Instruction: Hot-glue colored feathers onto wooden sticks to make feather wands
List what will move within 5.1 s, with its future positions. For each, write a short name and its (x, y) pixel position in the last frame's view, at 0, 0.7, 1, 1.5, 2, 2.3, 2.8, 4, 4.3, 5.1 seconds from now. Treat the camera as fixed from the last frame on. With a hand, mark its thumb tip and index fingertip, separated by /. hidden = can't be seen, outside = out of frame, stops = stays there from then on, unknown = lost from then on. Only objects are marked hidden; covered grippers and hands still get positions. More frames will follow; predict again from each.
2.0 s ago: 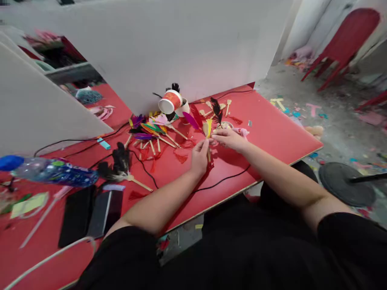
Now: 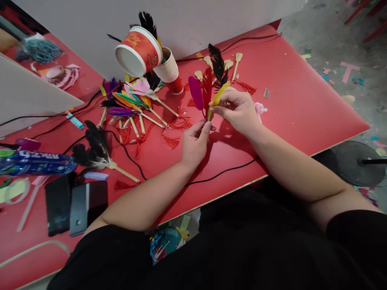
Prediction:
wooden stick wand with magenta, red and yellow feathers: (207, 103) (208, 103) (208, 103) (209, 103) (208, 104) (208, 103) (209, 102) (213, 107) (213, 107) (218, 107)
left hand: (212, 119)/(214, 128) (213, 118)/(214, 130) (212, 118)/(214, 128) (214, 119)/(215, 124) (213, 119)/(214, 128) (211, 120)/(215, 128) (211, 118)/(213, 129) (204, 114)/(210, 135) stops
right hand: (203, 108)/(214, 111) (200, 107)/(217, 105) (201, 105)/(218, 104) (203, 106)/(220, 105) (203, 104)/(217, 105) (201, 104)/(217, 104) (202, 100)/(214, 103) (197, 113)/(212, 105) stops

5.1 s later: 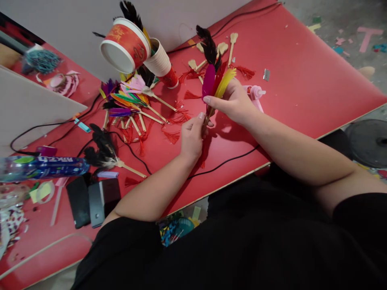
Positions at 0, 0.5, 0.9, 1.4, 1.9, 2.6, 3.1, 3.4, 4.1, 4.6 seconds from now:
wooden stick wand with magenta, red and yellow feathers: (213, 95) (208, 93) (205, 92) (203, 91) (202, 91) (200, 91) (201, 91) (200, 90) (199, 90) (197, 89)
left hand: (201, 105)/(209, 125) (210, 112)/(213, 114) (208, 109)/(212, 116) (207, 108)/(210, 120) (207, 107)/(211, 116) (206, 107)/(210, 123) (206, 107)/(210, 117) (207, 107)/(210, 117) (207, 108)/(209, 117) (207, 109)/(208, 113)
right hand: (192, 102)/(208, 95) (192, 102)/(207, 94) (196, 100)/(207, 98) (197, 101)/(207, 93) (195, 96)/(207, 94) (190, 98)/(209, 92) (193, 97)/(207, 92) (192, 98)/(208, 93) (192, 96)/(206, 93) (208, 73)/(206, 90)

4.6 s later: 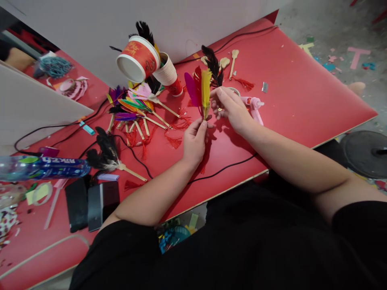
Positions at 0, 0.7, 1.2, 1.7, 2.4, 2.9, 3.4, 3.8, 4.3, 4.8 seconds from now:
wooden stick wand with magenta, red and yellow feathers: (201, 98) (176, 100) (184, 99) (186, 99) (186, 99) (212, 100) (201, 95) (197, 95) (200, 93) (202, 93)
golden yellow feather: hidden hidden hidden hidden (200, 57) (217, 91) (203, 100) (194, 106) (182, 114) (182, 114)
pink hot glue gun: (255, 105) (255, 105) (255, 105) (255, 105) (255, 105) (255, 105) (252, 102) (253, 100) (240, 116) (238, 117)
left hand: (209, 117)/(210, 120) (191, 112)/(196, 115) (196, 113)/(199, 118) (199, 113)/(201, 119) (198, 113)/(201, 119) (219, 120)/(219, 125) (211, 115)/(213, 117) (208, 116)/(210, 115) (208, 113)/(213, 117) (209, 114)/(214, 115)
right hand: (212, 86)/(210, 100) (209, 125)/(205, 126) (184, 63)/(177, 67) (161, 52)/(160, 54) (218, 38)/(208, 38) (217, 91)/(223, 83) (244, 118)/(247, 110) (239, 111)/(241, 115) (227, 128)/(231, 125) (226, 129)/(233, 129)

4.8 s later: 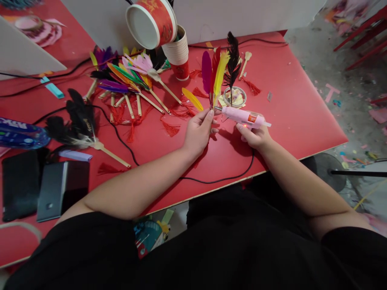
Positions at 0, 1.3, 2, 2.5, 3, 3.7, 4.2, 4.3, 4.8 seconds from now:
wooden stick wand with magenta, red and yellow feathers: (213, 85) (214, 84) (215, 86) (213, 86) (211, 85) (212, 85) (203, 86) (204, 84) (223, 93)
pink hot glue gun: (245, 118) (247, 117) (248, 116) (261, 105) (258, 106) (268, 109) stops
left hand: (215, 107)/(219, 111) (215, 109)/(219, 111) (215, 111)/(219, 111) (213, 110)/(216, 110) (213, 108)/(217, 110) (212, 110)/(217, 111) (208, 107)/(213, 111) (209, 108)/(213, 111) (225, 117)/(223, 126)
right hand: (232, 126)/(236, 128) (234, 125)/(235, 124) (237, 124)/(236, 126) (243, 112)/(243, 117) (252, 108)/(256, 107) (227, 130)/(240, 139) (220, 119)/(232, 126) (222, 122)/(235, 131) (213, 110)/(219, 122)

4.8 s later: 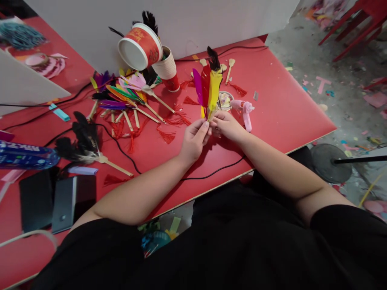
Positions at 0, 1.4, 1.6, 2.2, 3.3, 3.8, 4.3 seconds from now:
golden yellow feather: (203, 112) (227, 97) (227, 97) (226, 96) (222, 93) stops
left hand: (213, 119)/(214, 128) (209, 116)/(207, 114) (212, 116)/(209, 116) (211, 117)/(212, 120) (208, 117)/(213, 121) stops
right hand: (201, 114)/(210, 124) (209, 108)/(213, 105) (209, 108)/(213, 105) (206, 109)/(214, 104) (212, 104)/(214, 106) (207, 110)/(213, 108) (214, 110)/(222, 101)

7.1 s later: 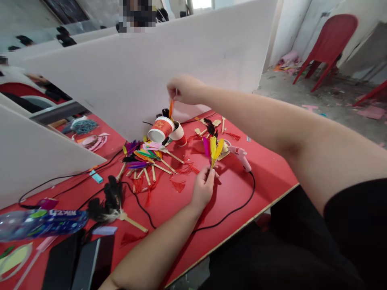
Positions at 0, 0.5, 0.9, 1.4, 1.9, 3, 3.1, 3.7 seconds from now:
wooden stick wand with magenta, red and yellow feathers: (213, 153) (211, 151) (213, 152) (214, 152) (213, 151) (211, 146) stops
golden yellow feather: (219, 149) (218, 147) (220, 147) (221, 147) (220, 146) (219, 140) stops
orange feather: (171, 108) (183, 106) (175, 117) (175, 120) (175, 114) (221, 148) (221, 147) (221, 150)
orange feather: (171, 110) (181, 110) (175, 121) (176, 124) stops
right hand: (179, 99)/(175, 101) (195, 100)/(190, 100) (183, 113)/(176, 112) (177, 116)/(173, 116) (178, 105)/(176, 108) (220, 141)/(225, 138) (221, 141)/(225, 137) (215, 145)/(224, 137)

